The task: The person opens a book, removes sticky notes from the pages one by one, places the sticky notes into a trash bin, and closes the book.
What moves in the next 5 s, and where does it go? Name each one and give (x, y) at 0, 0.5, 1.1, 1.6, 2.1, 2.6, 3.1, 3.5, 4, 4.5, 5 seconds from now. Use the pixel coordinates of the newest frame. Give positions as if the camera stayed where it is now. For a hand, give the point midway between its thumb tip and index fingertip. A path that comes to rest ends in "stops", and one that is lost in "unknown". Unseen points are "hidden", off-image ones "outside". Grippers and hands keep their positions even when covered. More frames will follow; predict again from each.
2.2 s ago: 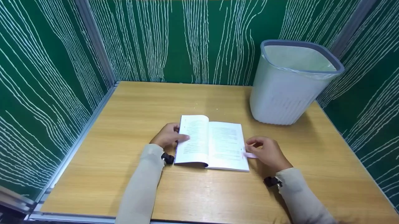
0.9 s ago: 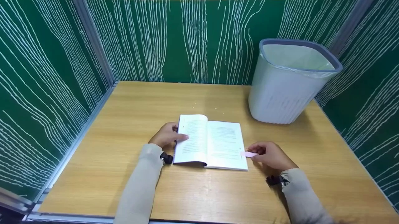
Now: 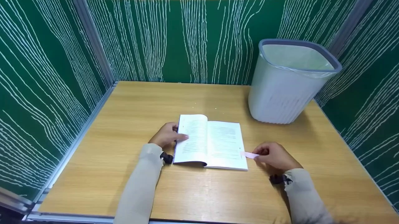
pink sticky note strip: (250, 155) (250, 152) (251, 151) (251, 148) (250, 147) (249, 145) (252, 133) (258, 123) (262, 115) (266, 105) (279, 85)
right hand: (262, 155) (264, 151) (265, 150) (267, 149) (266, 147) (266, 145) (269, 136) (276, 126) (280, 118) (284, 110) (297, 91)

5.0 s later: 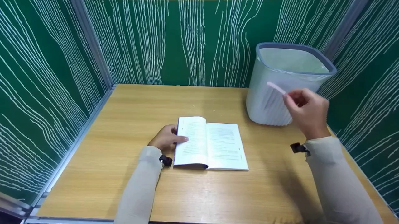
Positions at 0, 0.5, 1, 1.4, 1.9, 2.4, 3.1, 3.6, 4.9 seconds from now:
pink sticky note strip: (276, 88) (278, 73) (284, 64) (283, 59) (283, 56) (281, 59) (282, 61) (282, 60) hidden
right hand: (293, 94) (296, 77) (301, 69) (299, 63) (299, 59) (297, 62) (297, 63) (297, 64) (268, 99)

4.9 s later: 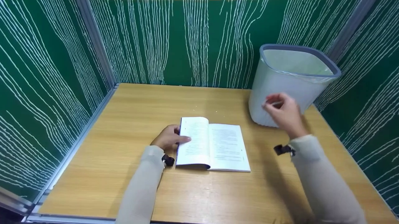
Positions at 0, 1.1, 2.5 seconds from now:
paperback book with blue illustrated cover: (211, 145) (213, 144) (228, 145)
left hand: (197, 135) (202, 127) (213, 147)
right hand: (272, 100) (250, 138) (252, 143)

